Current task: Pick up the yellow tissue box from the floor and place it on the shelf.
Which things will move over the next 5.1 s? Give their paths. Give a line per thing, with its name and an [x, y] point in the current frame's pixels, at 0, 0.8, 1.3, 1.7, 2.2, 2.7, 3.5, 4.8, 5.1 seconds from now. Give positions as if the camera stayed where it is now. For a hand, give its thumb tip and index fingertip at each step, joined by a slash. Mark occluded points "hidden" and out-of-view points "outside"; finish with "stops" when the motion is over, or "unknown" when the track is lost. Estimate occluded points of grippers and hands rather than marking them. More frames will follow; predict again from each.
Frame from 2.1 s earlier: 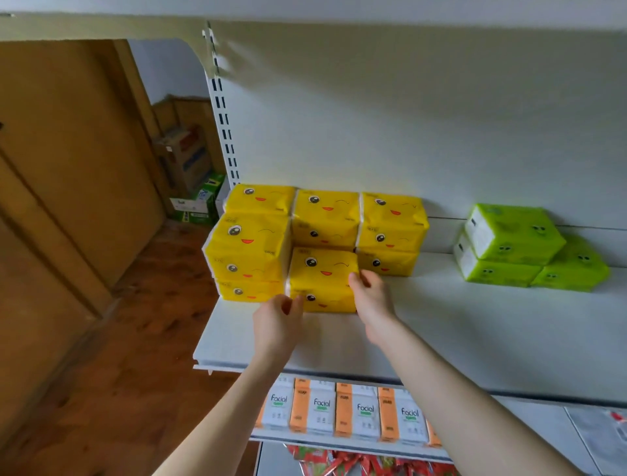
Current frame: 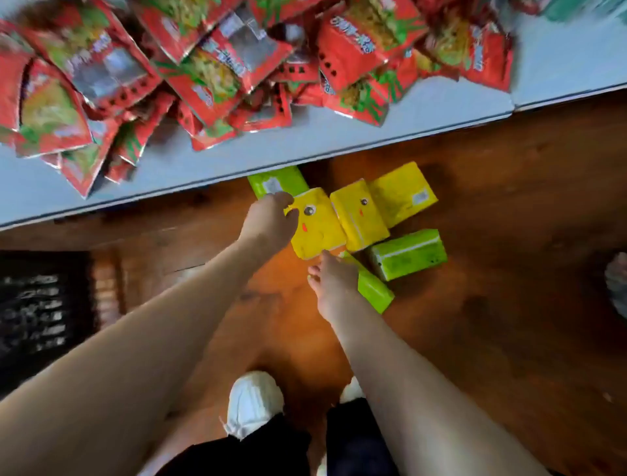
left hand: [292, 208]/[290, 202] [279, 168]/[282, 166] unknown

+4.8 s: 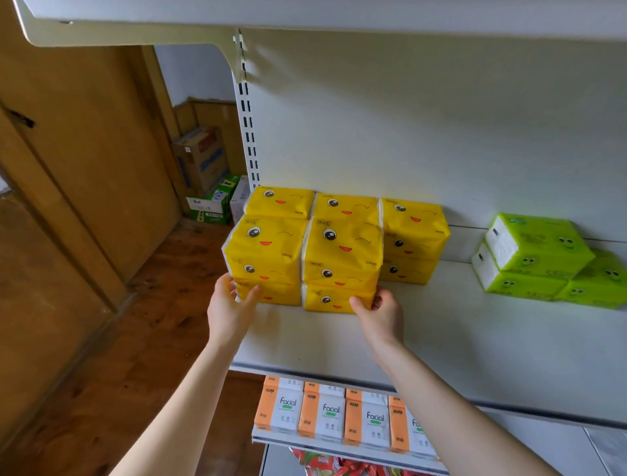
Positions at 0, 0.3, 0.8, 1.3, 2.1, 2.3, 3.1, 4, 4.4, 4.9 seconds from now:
left hand: [258, 285]/[239, 275] [257, 285]/[237, 277] [258, 285]/[242, 278] [284, 310]/[268, 305] outside outside outside outside outside outside
right hand: [352, 296]/[363, 290] [351, 297]/[362, 291] [352, 297]/[361, 293] [370, 322]/[385, 309] outside outside outside outside outside outside

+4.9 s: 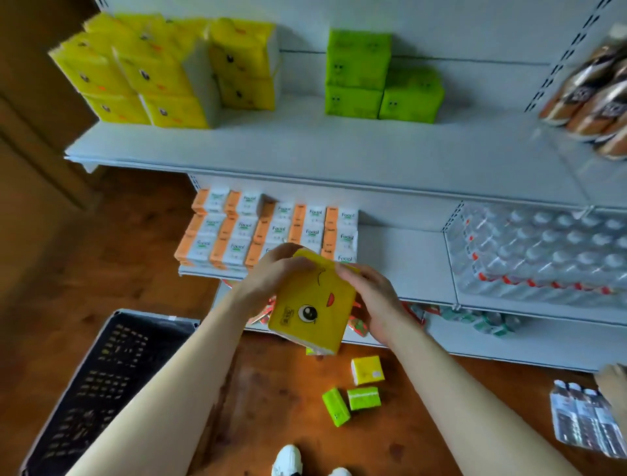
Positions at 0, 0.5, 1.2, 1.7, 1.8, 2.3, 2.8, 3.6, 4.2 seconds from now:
yellow tissue pack with winking face: [312, 301] [264, 169] [231, 99] [227, 89] [227, 90] [232, 101] stops
left hand: [316, 266]/[318, 254] [239, 158]/[238, 188] [219, 119]/[213, 137] [215, 107]/[217, 127] [218, 108]/[221, 129] [329, 152]/[326, 173] [407, 318]/[409, 328] [354, 367]/[352, 369] [349, 349]/[351, 361]
right hand: [333, 268]/[335, 268] [300, 150]/[301, 163] [263, 102]/[262, 106] [263, 98]/[258, 96] [265, 94]/[256, 98] [360, 152]/[349, 158] [450, 322]/[445, 327] [382, 372]/[380, 372] [386, 364]/[380, 370]

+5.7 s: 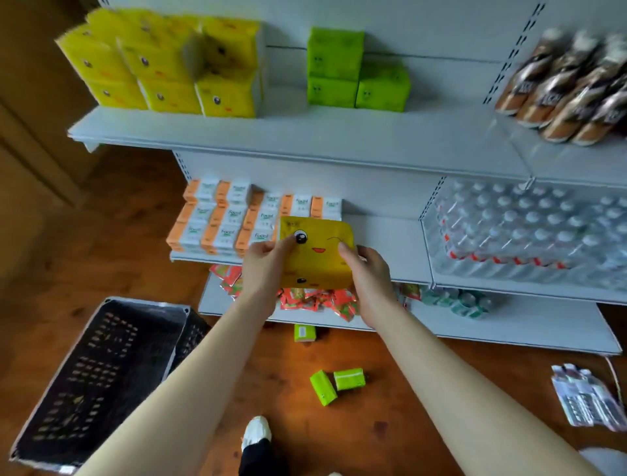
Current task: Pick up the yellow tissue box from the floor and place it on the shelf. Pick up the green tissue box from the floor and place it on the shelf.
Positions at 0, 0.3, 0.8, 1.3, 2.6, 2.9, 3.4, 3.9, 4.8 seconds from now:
yellow tissue pack with winking face: [315, 253] [257, 164] [218, 94] [222, 55] stops
left hand: [296, 235]/[287, 249] [226, 158]/[223, 155] [194, 101]/[190, 88] [198, 62]/[190, 64] [202, 82]/[206, 88] [207, 88]/[209, 92] [277, 137]/[279, 139] [351, 291]/[355, 295] [321, 369]/[316, 369]
right hand: [338, 241]/[342, 245] [282, 154]/[285, 161] [251, 90]/[246, 96] [247, 48]/[251, 57] [261, 67]/[252, 83] [270, 75]/[260, 91] [314, 128]/[306, 130] [391, 289]/[386, 290] [333, 393]/[331, 397]

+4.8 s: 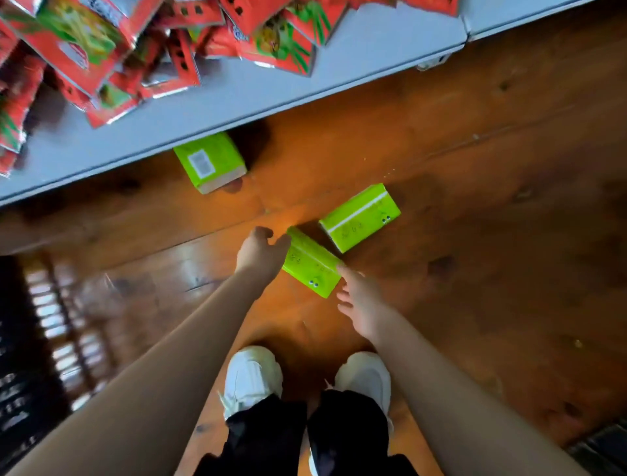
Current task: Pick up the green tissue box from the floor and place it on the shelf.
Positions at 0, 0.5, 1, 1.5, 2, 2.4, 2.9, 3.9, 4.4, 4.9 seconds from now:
green tissue pack with smiley face: [312, 262] [294, 273] hidden hidden hidden hidden hidden hidden hidden hidden
left hand: [286, 233]/[277, 233] [254, 204]/[221, 215] unknown
right hand: [334, 267]/[334, 274] [360, 270]/[343, 282] unknown

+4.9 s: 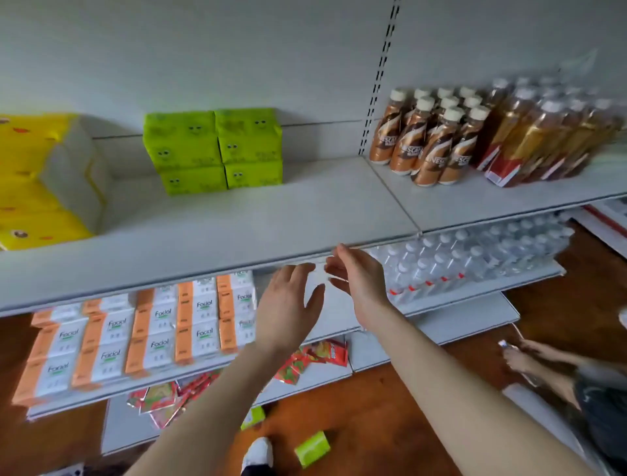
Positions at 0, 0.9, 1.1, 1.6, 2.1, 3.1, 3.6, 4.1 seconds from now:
green tissue pack with smiley face: [312, 449] [312, 449] [313, 448] [304, 451] [303, 443] [323, 310] [319, 200] [325, 167]
left hand: [321, 281]/[311, 266] [305, 453]/[295, 448] [300, 445]/[289, 449] [291, 441]/[290, 457] [301, 435]/[278, 434] [288, 302]/[274, 289] [304, 190]/[284, 209] [316, 190]/[298, 187]
right hand: [339, 249]/[333, 256] [327, 442]/[325, 444] [323, 436]/[327, 434] [317, 436]/[318, 444] [327, 417]/[324, 432] [343, 287]/[345, 280] [339, 196]/[340, 197] [335, 181]/[341, 171]

